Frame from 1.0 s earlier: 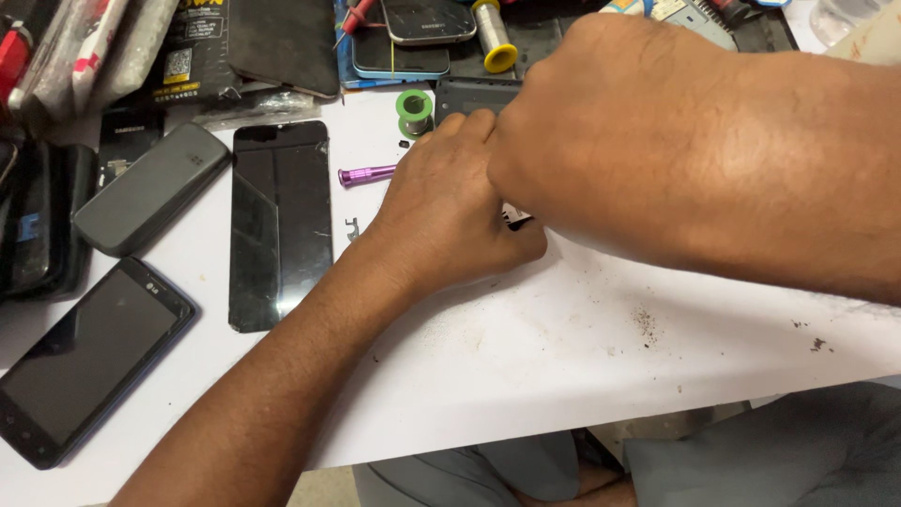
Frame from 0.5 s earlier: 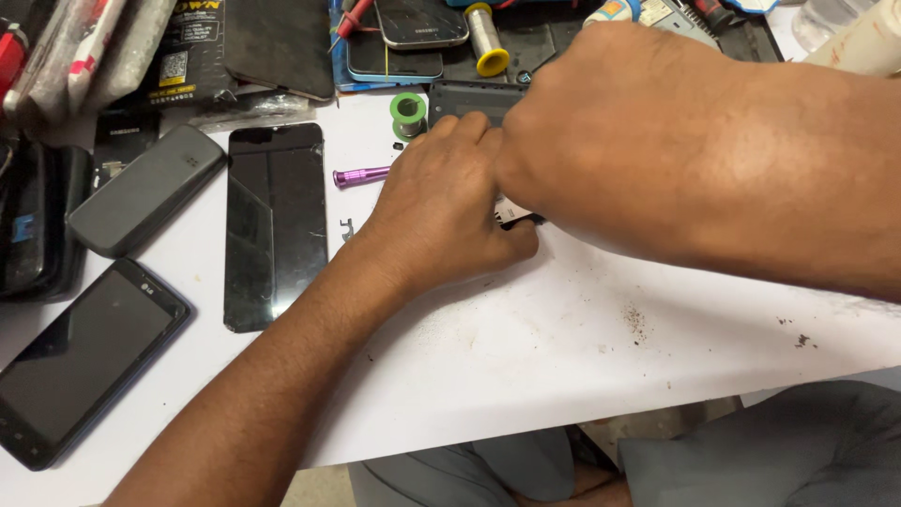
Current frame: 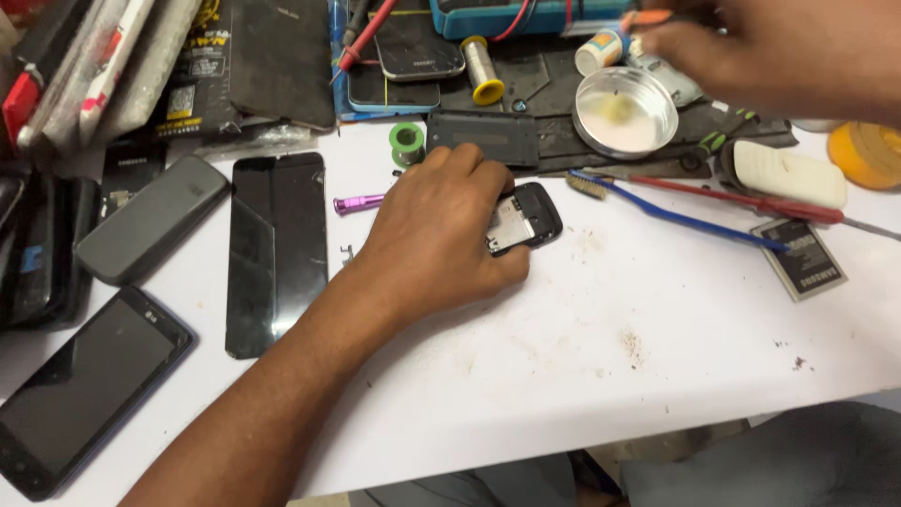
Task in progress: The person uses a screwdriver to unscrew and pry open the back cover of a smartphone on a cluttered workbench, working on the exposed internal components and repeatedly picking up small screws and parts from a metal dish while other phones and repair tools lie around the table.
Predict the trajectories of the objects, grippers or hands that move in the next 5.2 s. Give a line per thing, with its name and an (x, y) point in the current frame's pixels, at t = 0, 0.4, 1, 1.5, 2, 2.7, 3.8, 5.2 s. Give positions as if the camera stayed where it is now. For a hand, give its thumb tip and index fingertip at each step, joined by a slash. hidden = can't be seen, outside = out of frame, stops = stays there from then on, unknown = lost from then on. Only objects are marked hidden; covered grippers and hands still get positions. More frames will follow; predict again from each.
black phone with open back: (510, 223) (505, 226) (500, 230) (504, 259) (530, 245) (546, 276) (542, 264) (518, 242)
orange and black screwdriver: (641, 18) (669, 75) (649, 98) (669, 75) (636, 97) (618, 116) (675, 65) (587, 182)
round metal dish: (625, 113) (617, 119) (613, 138) (623, 133) stops
left hand: (513, 252)/(495, 193) (511, 256)/(495, 196) (506, 263)/(484, 202) (527, 255)/(486, 186) (510, 225)/(500, 182) (514, 302)/(498, 224) (495, 301)/(491, 222) (499, 277)/(477, 220)
right hand: (626, 54)/(640, 39) (647, 101)/(677, 77) (641, 126)/(663, 102) (659, 96)/(673, 75) (645, 119)/(631, 90) (634, 136)/(622, 108) (652, 87)/(657, 79) (587, 214)/(588, 207)

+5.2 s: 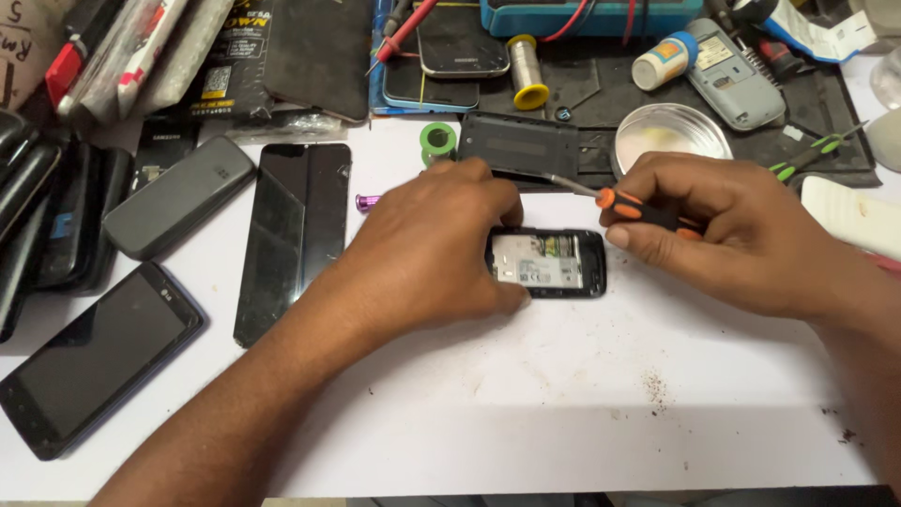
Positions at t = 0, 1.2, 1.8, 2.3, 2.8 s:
black phone with open back: (539, 262) (530, 250) stops
orange and black screwdriver: (622, 206) (587, 264) (603, 251) (597, 312) (671, 187)
left hand: (514, 297)/(498, 234) (475, 280)/(492, 212) (472, 280)/(495, 208) (469, 274)/(488, 204) (471, 274)/(488, 206)
right hand: (618, 241)/(620, 233) (605, 289)/(597, 268) (615, 284)/(597, 263) (605, 318)/(581, 308) (646, 233)/(643, 239)

